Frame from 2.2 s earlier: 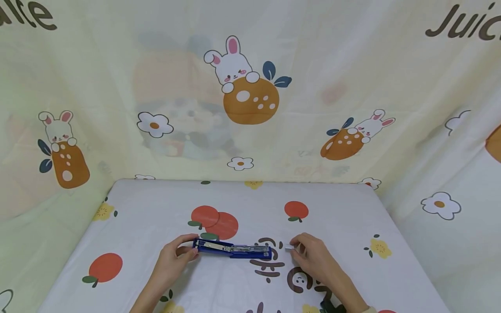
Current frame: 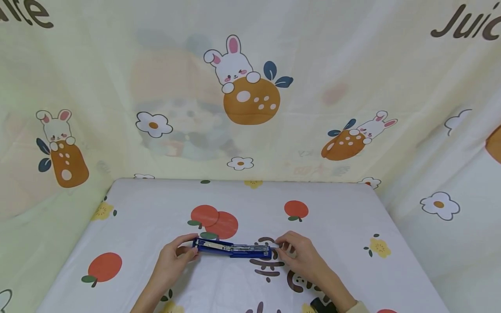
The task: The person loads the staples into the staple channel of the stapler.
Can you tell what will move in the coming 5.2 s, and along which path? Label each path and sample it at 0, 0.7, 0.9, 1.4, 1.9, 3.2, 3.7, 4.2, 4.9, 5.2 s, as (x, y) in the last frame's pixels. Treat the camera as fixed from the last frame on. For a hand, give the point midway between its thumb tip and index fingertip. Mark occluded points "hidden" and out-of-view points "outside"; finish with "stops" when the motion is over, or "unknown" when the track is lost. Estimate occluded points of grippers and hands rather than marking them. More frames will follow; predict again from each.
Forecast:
silver strip of staples: (274, 245) (271, 246) (269, 246) (267, 247) (264, 248) stops
right hand: (283, 245) (280, 245) (278, 246) (276, 246) stops

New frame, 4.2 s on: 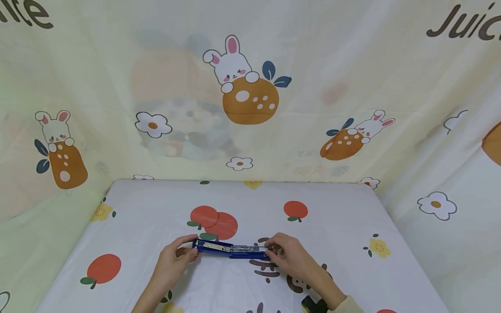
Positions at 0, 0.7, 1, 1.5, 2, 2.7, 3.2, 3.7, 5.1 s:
blue stapler: (233, 250) (232, 251) (232, 251) (232, 251) (233, 251) (234, 251) (236, 251) (239, 250) (244, 250)
left hand: (208, 239) (209, 240) (209, 241) (208, 240) (211, 238) (217, 235) (224, 234) (231, 234) (246, 232)

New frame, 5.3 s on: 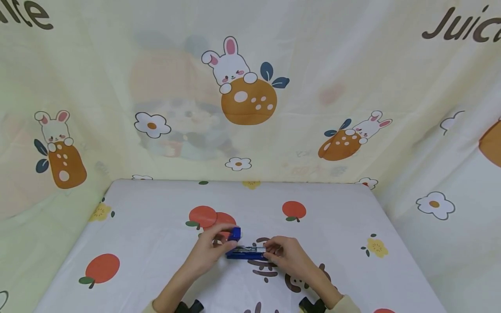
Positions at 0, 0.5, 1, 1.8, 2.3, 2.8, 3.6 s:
blue stapler: (243, 250) (244, 249) (247, 247) (250, 245) (251, 245) stops
left hand: (247, 232) (252, 233) (257, 234) (264, 237) (267, 239) (267, 241) (268, 243)

